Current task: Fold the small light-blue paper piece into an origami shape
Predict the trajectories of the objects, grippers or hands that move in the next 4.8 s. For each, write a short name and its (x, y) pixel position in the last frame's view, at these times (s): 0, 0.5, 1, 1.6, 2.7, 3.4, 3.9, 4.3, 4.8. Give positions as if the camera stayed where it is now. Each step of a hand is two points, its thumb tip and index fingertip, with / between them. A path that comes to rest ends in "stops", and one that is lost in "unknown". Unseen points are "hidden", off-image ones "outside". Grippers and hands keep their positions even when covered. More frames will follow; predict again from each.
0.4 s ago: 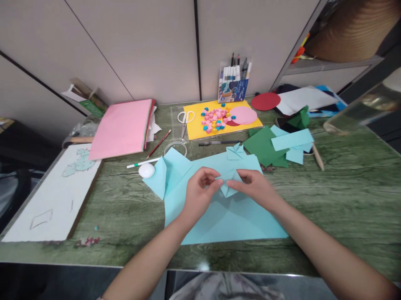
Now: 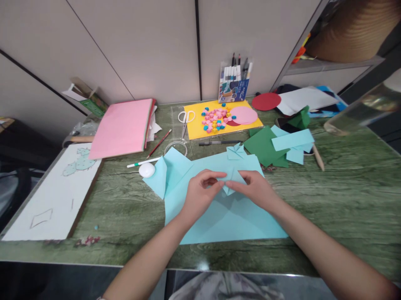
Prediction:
left hand: (225, 182)/(227, 178) (228, 185)/(227, 173) (227, 184)/(225, 172) (225, 182)/(221, 169) (225, 181)/(220, 168) (230, 185)/(224, 179) (230, 186)/(226, 181) (222, 178)/(215, 171) (225, 179)/(220, 172)
right hand: (227, 182)/(233, 189) (227, 181)/(231, 186) (227, 183)/(228, 186) (225, 185)/(228, 193) (225, 187)/(228, 191) (232, 173)/(252, 180) (233, 173)/(239, 180) (233, 172)/(237, 172) (230, 175)/(236, 180)

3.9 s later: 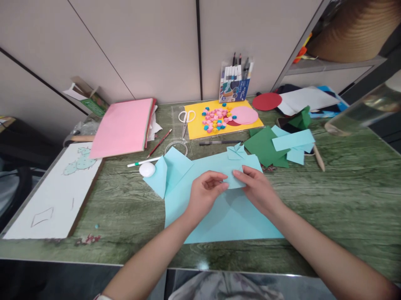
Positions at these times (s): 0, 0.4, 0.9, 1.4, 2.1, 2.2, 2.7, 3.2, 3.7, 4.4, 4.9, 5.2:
small light-blue origami paper: (233, 178) (232, 175) (230, 177) (228, 181) (226, 180) (227, 179) (231, 176) (227, 183) (225, 180) (229, 181) (231, 183) (226, 182)
left hand: (230, 186)/(226, 181) (222, 178)/(215, 170) (225, 179)/(220, 172) (227, 181)/(223, 177) (227, 182)/(220, 175) (225, 180)/(218, 173) (224, 178)/(221, 171) (230, 186)/(223, 180) (227, 182)/(223, 175) (224, 189)/(229, 181) (231, 186)/(226, 175) (224, 183)/(225, 177)
right hand: (233, 172)/(239, 180) (234, 172)/(237, 172) (230, 175)/(236, 179) (229, 177)/(239, 184) (230, 177)/(232, 182) (232, 174)/(235, 180) (236, 171)/(240, 178) (234, 176)/(236, 184) (235, 170)/(229, 174) (224, 186)/(224, 176) (229, 177)/(234, 183) (229, 177)/(230, 184)

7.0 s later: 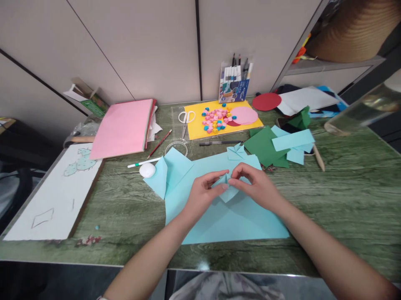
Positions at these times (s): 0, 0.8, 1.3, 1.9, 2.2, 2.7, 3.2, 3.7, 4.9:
left hand: (230, 186)/(229, 173) (231, 185)/(229, 173) (230, 185)/(229, 174) (233, 188)/(227, 175) (235, 192)/(230, 181) (238, 194)/(231, 182) (227, 181)/(225, 183) (223, 179)/(222, 182) (228, 182)/(224, 183)
right hand: (229, 181)/(234, 181) (228, 180)/(234, 181) (231, 180)/(234, 179) (235, 177)/(235, 184) (236, 179)/(235, 186) (235, 178)/(236, 186) (231, 180)/(230, 184) (228, 183)/(233, 189) (230, 179)/(237, 186)

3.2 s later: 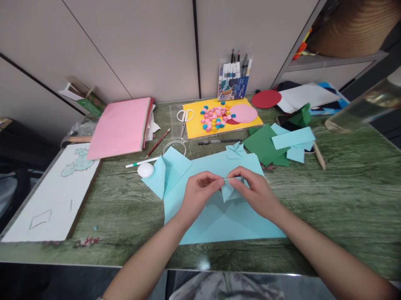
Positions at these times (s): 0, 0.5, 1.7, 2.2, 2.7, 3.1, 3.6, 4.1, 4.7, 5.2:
small light-blue origami paper: (229, 187) (229, 184) (230, 184) (230, 185) (231, 188) (232, 184) (228, 180) (223, 179) (220, 176) (219, 176)
left hand: (226, 181)/(224, 183) (221, 178)/(221, 182) (227, 182)/(223, 183) (228, 184)/(224, 186) (229, 186)/(225, 188) (224, 179)/(223, 187) (219, 175)/(220, 181) (229, 185)/(221, 185) (223, 179)/(217, 178) (221, 181)/(217, 180)
right hand: (230, 180)/(229, 183) (227, 183)/(232, 189) (229, 179)/(236, 185) (227, 181)/(231, 185) (229, 180)/(233, 186) (227, 182)/(235, 188) (227, 187)/(228, 184) (228, 180)/(231, 181) (232, 179)/(231, 181) (230, 191)/(223, 193)

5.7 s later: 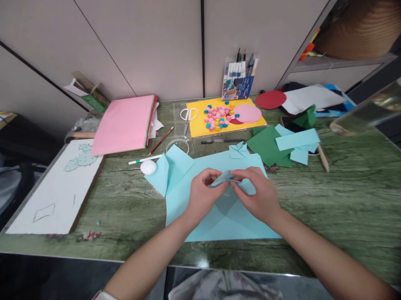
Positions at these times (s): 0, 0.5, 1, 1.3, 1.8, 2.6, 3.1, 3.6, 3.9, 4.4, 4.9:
small light-blue origami paper: (224, 178) (225, 180) (226, 181) (226, 180) (224, 177) (225, 173) (224, 172) (224, 172) (225, 172) (231, 173) (232, 173)
left hand: (229, 183)/(224, 179) (227, 181)/(213, 187) (229, 182)/(219, 189) (229, 180)/(221, 187) (229, 179)/(220, 182) (228, 178)/(224, 176) (227, 178)/(221, 175) (228, 179)/(218, 174) (229, 180)/(221, 174) (234, 186)/(226, 179) (236, 190)/(229, 181)
right hand: (235, 182)/(231, 176) (235, 184)/(232, 182) (237, 184)/(230, 185) (239, 186)/(231, 190) (237, 190)/(228, 192) (227, 181)/(234, 186) (229, 179)/(232, 187) (229, 178)/(232, 188) (229, 179)/(234, 186) (233, 177)/(238, 182) (231, 177)/(231, 179)

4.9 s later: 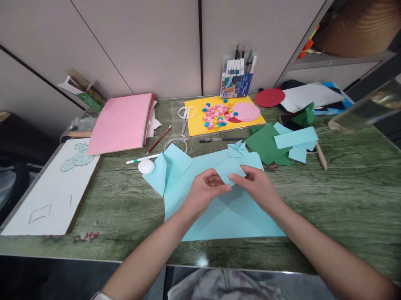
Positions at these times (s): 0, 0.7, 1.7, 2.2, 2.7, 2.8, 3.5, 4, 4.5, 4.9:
left hand: (234, 189)/(227, 180) (232, 186)/(227, 180) (232, 187)/(227, 182) (229, 186)/(227, 179) (226, 184)/(222, 181) (225, 184)/(222, 181) (230, 192)/(221, 180) (223, 176)/(215, 174) (221, 175)/(217, 175) (220, 174)/(219, 173)
right hand: (230, 176)/(229, 177) (229, 176)/(242, 184) (229, 176)/(232, 182) (229, 180)/(227, 183) (228, 180)/(230, 184) (229, 179)/(231, 183) (226, 183)/(237, 187) (223, 173)/(235, 177) (224, 174)/(235, 176) (223, 175)/(229, 177)

